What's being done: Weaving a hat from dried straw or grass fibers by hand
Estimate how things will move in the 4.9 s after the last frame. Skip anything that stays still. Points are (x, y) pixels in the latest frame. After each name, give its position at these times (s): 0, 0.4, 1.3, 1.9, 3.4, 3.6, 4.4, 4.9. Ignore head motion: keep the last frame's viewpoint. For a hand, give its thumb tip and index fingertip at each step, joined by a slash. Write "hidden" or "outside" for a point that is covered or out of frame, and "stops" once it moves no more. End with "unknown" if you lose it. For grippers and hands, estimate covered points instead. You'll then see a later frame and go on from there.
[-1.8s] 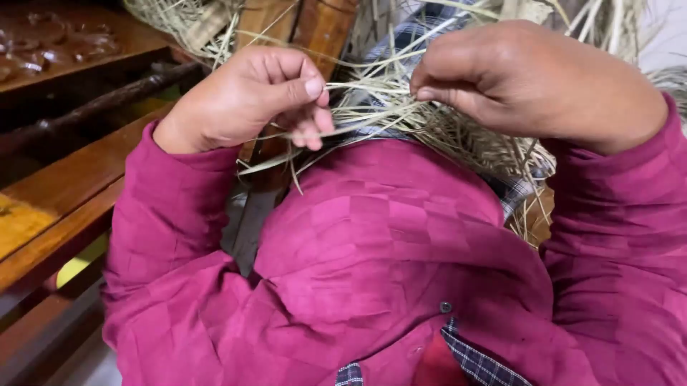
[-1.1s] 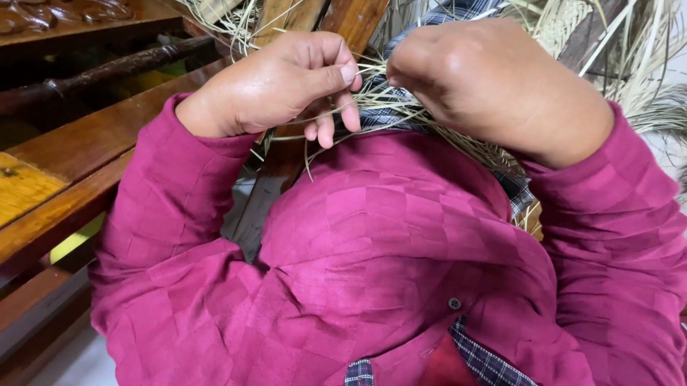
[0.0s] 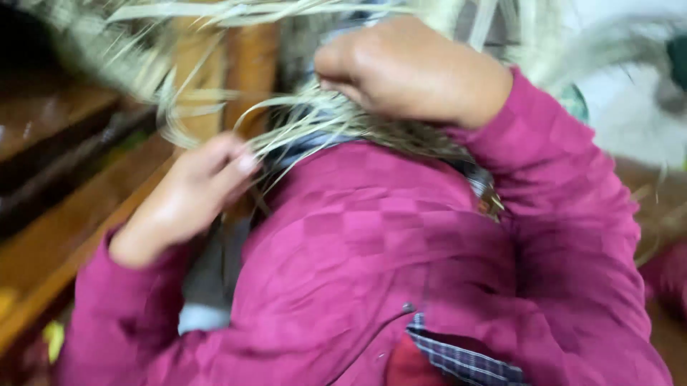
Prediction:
partly woven straw hat on a round form: (403, 102) (447, 70) (464, 30) (468, 32) (464, 3) outside outside outside
left hand: (252, 161)/(241, 179) (245, 164)/(244, 176) (387, 61)/(380, 48) (389, 55)/(385, 46) (381, 42)/(374, 42) (382, 40)/(376, 37) (389, 40)/(383, 37) (383, 58)/(367, 63)
right hand: (333, 84)/(344, 81) (443, 17)/(448, 24) (438, 21)/(456, 25) (440, 17)/(458, 23) (444, 46)/(452, 35) (450, 43)/(453, 30) stops

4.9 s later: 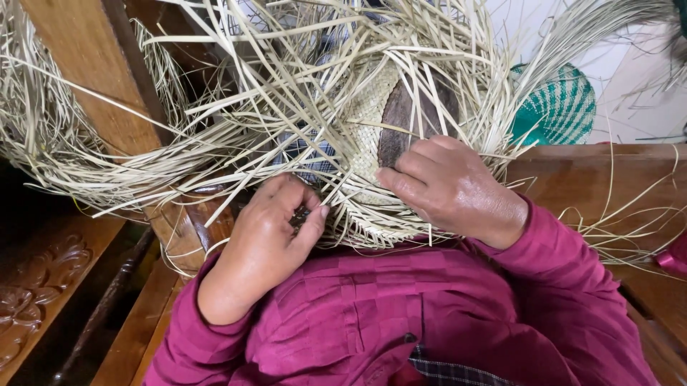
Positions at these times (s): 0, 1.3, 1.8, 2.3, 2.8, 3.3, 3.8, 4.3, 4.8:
partly woven straw hat on a round form: (395, 131) (391, 147) (393, 155) (395, 152) (396, 147) (398, 143) (397, 145) (392, 152) (386, 152)
left hand: (326, 210)/(312, 216) (149, 200)/(162, 154) (286, 211)/(297, 201) (328, 215)/(320, 217) (333, 190)/(329, 192) (334, 182)/(329, 186) (340, 183)/(330, 194) stops
right hand: (389, 173)/(384, 171) (378, 165)/(370, 166) (378, 170)/(373, 170) (367, 175)/(368, 167) (366, 171)/(365, 167) (366, 164)/(369, 162) (377, 193)/(355, 150) (345, 229)/(337, 181) (355, 191)/(361, 137)

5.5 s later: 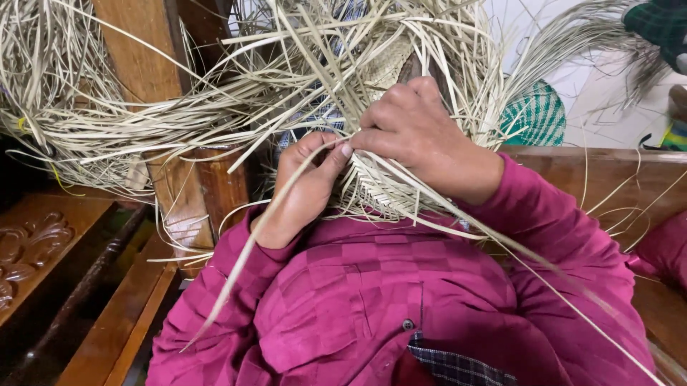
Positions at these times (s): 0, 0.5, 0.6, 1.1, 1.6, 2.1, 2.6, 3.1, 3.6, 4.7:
partly woven straw hat on a round form: (406, 112) (401, 114) (404, 116) (402, 120) (392, 119) (395, 117) (400, 112) (395, 112) (404, 114) (415, 116)
left hand: (350, 147)/(349, 151) (350, 148)/(351, 152) (352, 147)/(354, 148) (350, 147)/(348, 147) (350, 132)/(350, 130) (349, 129)/(352, 130) (345, 134)/(350, 134) (344, 130)/(343, 129) (343, 128)/(342, 126) (351, 139)/(347, 133)
right hand: (364, 139)/(349, 140) (363, 157)/(351, 154) (372, 159)/(363, 161) (342, 158)/(339, 145) (355, 156)/(356, 146) (356, 158)/(357, 151) (353, 137)/(352, 126) (363, 161)/(365, 149) (373, 154)/(372, 153) (369, 145)/(363, 140)

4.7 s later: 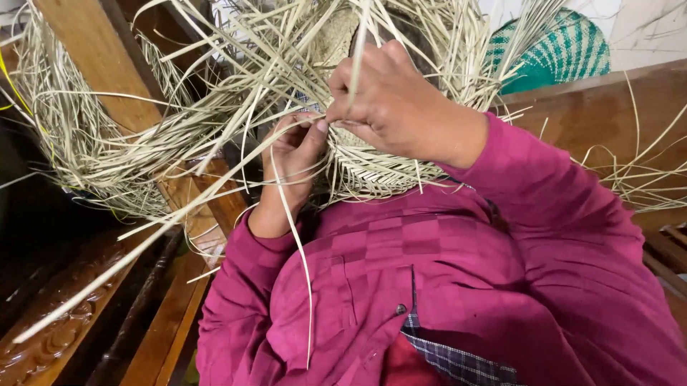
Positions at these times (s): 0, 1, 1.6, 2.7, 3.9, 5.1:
partly woven straw hat on a round form: (376, 86) (374, 83) (377, 83) (381, 93) (387, 93) (394, 98)
left hand: (322, 125)/(317, 120) (324, 117)/(321, 115) (327, 120)/(328, 116) (331, 110)/(329, 114) (304, 109)/(314, 136) (400, 171)/(390, 175)
right hand: (337, 126)/(323, 122) (360, 115)/(343, 128) (342, 100)/(344, 96) (423, 175)/(403, 181) (390, 162)/(384, 148) (538, 146)/(528, 143)

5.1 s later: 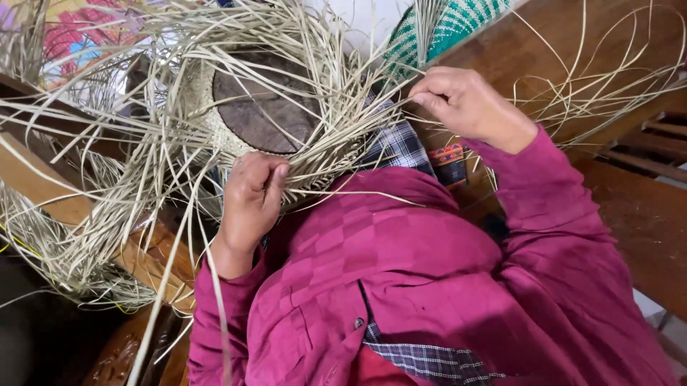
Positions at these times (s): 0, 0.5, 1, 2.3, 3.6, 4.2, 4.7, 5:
partly woven straw hat on a round form: (255, 109) (257, 108) (254, 116) (243, 123) (238, 96) (250, 105) (242, 108) (225, 107)
left hand: (286, 167)/(286, 175) (279, 166)/(280, 175) (287, 167)/(287, 171) (204, 194)/(219, 200) (238, 154)/(232, 153) (252, 168)/(244, 157) (228, 166)/(229, 168) (225, 161)/(231, 160)
right hand: (413, 98)/(409, 99) (397, 106)/(395, 111) unknown

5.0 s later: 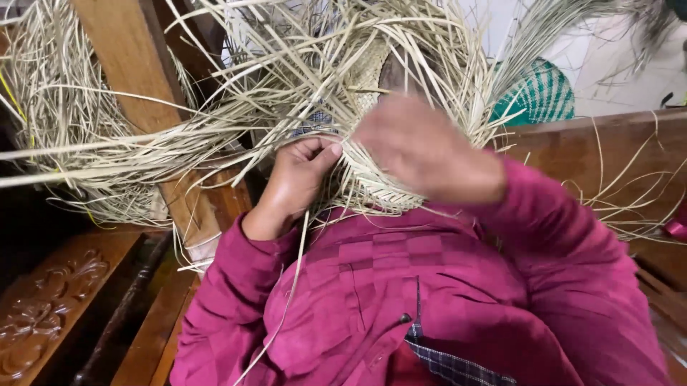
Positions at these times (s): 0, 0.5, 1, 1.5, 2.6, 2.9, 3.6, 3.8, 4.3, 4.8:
left hand: (341, 147)/(346, 149) (343, 144)/(347, 149) (344, 146)/(349, 152) (343, 146)/(350, 143) (346, 139)/(346, 143) (346, 141)/(348, 147) (348, 133)/(354, 137) (344, 140)/(346, 133) (350, 136)/(351, 134) (349, 127)/(350, 137)
right hand: (362, 164)/(341, 163) (358, 146)/(366, 136) (348, 145)/(346, 143) (352, 158)/(350, 153) (353, 133)/(350, 131) (350, 141)/(348, 137) (364, 158)/(363, 159) (327, 130)/(336, 128) (343, 133)/(342, 123) (363, 180)/(368, 172)

